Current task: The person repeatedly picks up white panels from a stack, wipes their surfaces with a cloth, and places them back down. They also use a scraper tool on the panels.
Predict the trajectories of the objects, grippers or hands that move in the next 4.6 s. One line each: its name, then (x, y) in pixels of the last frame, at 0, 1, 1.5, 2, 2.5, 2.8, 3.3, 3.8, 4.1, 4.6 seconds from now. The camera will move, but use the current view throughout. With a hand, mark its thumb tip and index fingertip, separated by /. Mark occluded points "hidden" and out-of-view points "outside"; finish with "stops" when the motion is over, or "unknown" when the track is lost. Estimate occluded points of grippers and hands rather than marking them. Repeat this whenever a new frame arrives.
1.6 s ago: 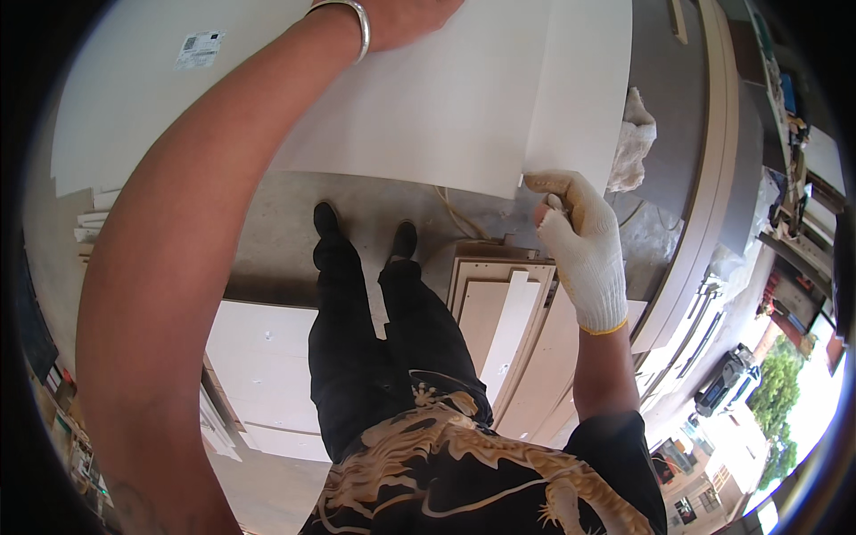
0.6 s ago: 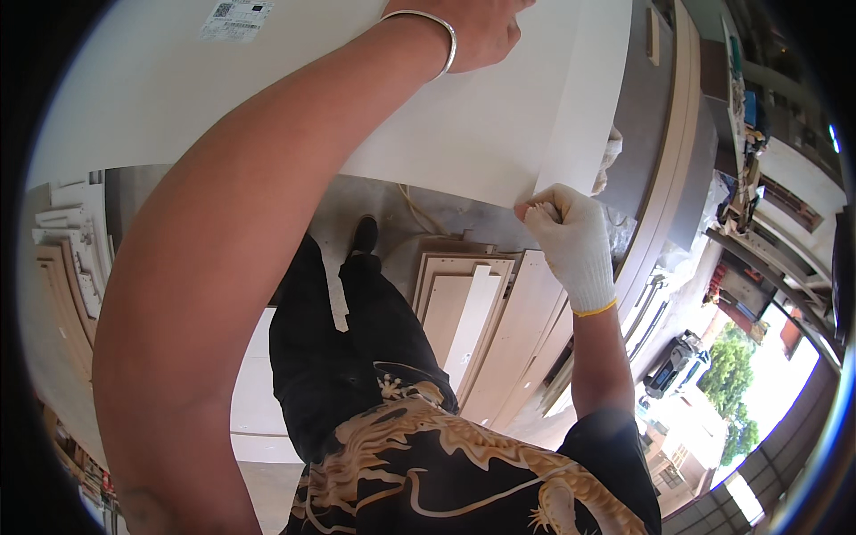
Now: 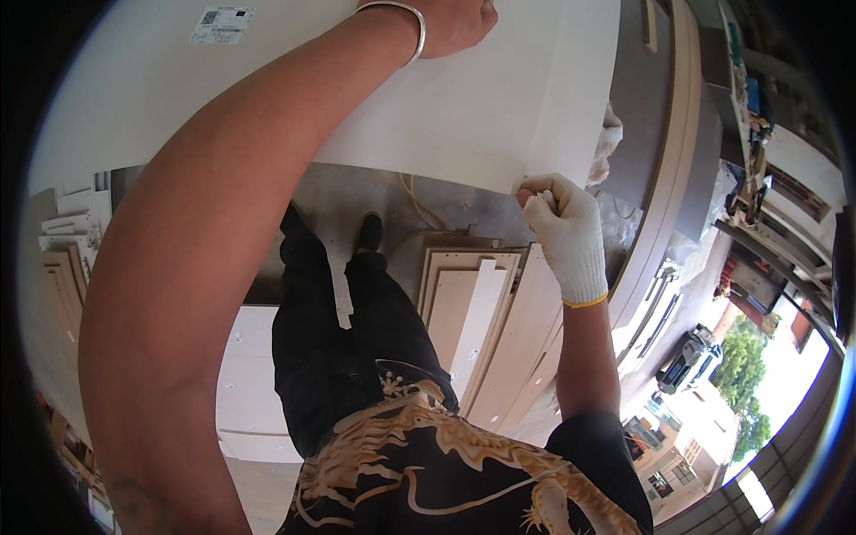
small white scraper blade: (547, 199) (548, 205) (539, 197) (418, 175) (399, 167) (398, 165) (412, 176) (391, 159) (434, 228) (462, 275)
left hand: (483, 2)/outside outside (477, 2)/outside outside (136, 79)/(144, 33) (142, 75)/(148, 30) (147, 78)/(152, 33) (161, 76)/(163, 29) (169, 60)/(171, 25) (242, 170)/(247, 113)
right hand: (531, 198)/(521, 195) (513, 206)/(507, 198) (516, 198)/(515, 198) (429, 185)/(423, 168) (437, 186)/(432, 171) (442, 185)/(436, 176) (446, 186)/(441, 181) (419, 168)/(423, 173) (246, 306)/(257, 299) (475, 260)/(466, 272)

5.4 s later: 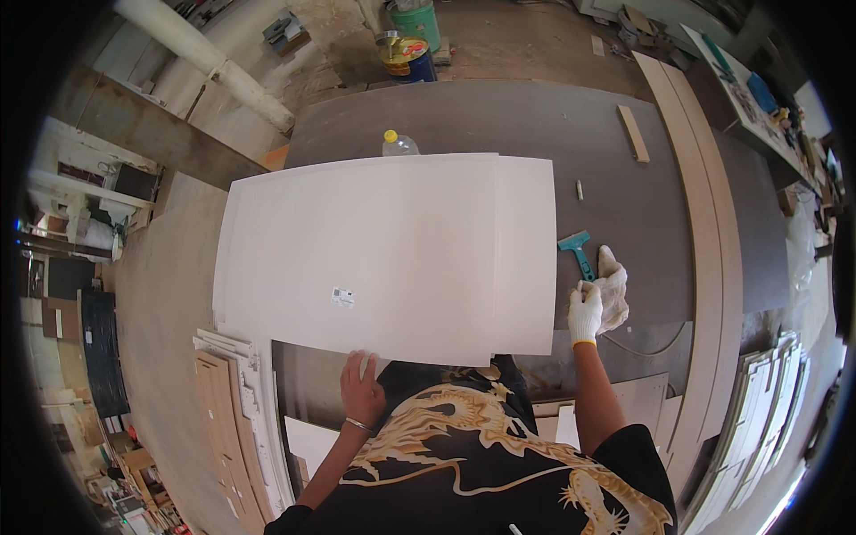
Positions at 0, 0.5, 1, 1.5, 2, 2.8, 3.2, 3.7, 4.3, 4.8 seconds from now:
small white scraper blade: (580, 285) (561, 276) (559, 275) (559, 275) hidden hidden hidden hidden hidden hidden
off-white wiping cloth: (613, 289) (613, 289) (611, 285) (651, 294) (413, 359) (280, 365) (275, 364) (252, 393) (293, 377) (285, 362)
left hand: (371, 383)/(374, 356) (364, 389)/(366, 364) (375, 394)/(375, 371) (391, 339)/(402, 318) (393, 317)/(404, 314) (261, 330)/(270, 324) (267, 349)/(274, 336) (253, 349)/(284, 331) (287, 345)/(305, 328) (315, 359)/(317, 341)
right hand: (576, 292)/(580, 286) (557, 282)/(563, 287) (588, 302)/(604, 296) (687, 311)/(679, 291) (502, 327)/(484, 303) (360, 312)/(323, 308) (352, 311)/(323, 304) (276, 371)/(275, 330) (359, 359)/(329, 340) (330, 344)/(316, 329)

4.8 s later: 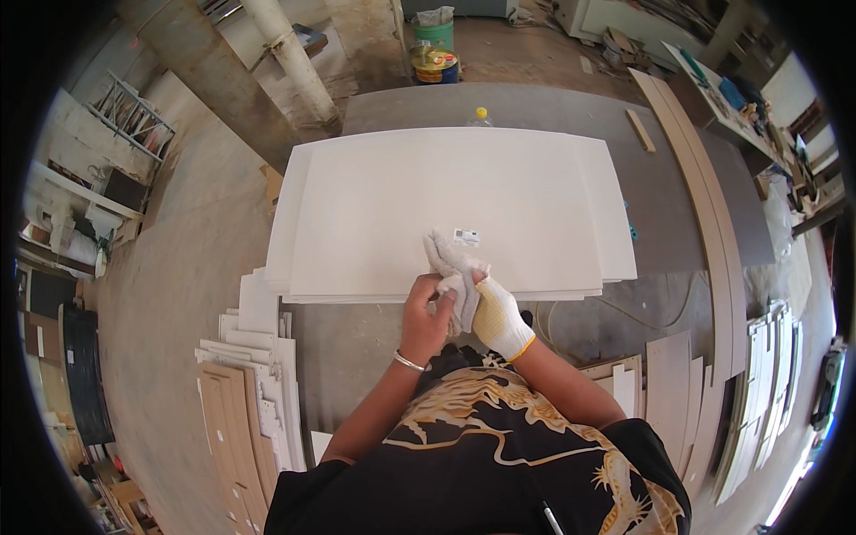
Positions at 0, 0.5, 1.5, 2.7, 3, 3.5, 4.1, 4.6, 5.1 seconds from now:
off-white wiping cloth: (455, 277) (426, 266) (426, 272) (531, 250) (510, 240) (657, 294) (602, 293) (541, 203) (548, 202)
clear plastic bottle with yellow cap: (481, 120) (481, 120) (481, 120) (481, 120) (481, 120) (481, 120) (470, 110) (516, 141) (496, 135)
left hand: (452, 296)/(446, 280) (333, 253)/(354, 238) (425, 247)/(422, 232) (524, 266)/(522, 228) (521, 298)/(520, 264) (457, 138)/(456, 126) (471, 119)/(468, 109) (498, 147)/(506, 138) (494, 154)/(501, 148)
right hand: (481, 269)/(453, 262) (504, 238)/(476, 228) (519, 223)/(516, 196) (566, 265)/(519, 234) (516, 258)/(498, 250) (669, 302)/(665, 296) (609, 306)/(611, 294) (554, 205)/(546, 198) (568, 200)/(548, 194)

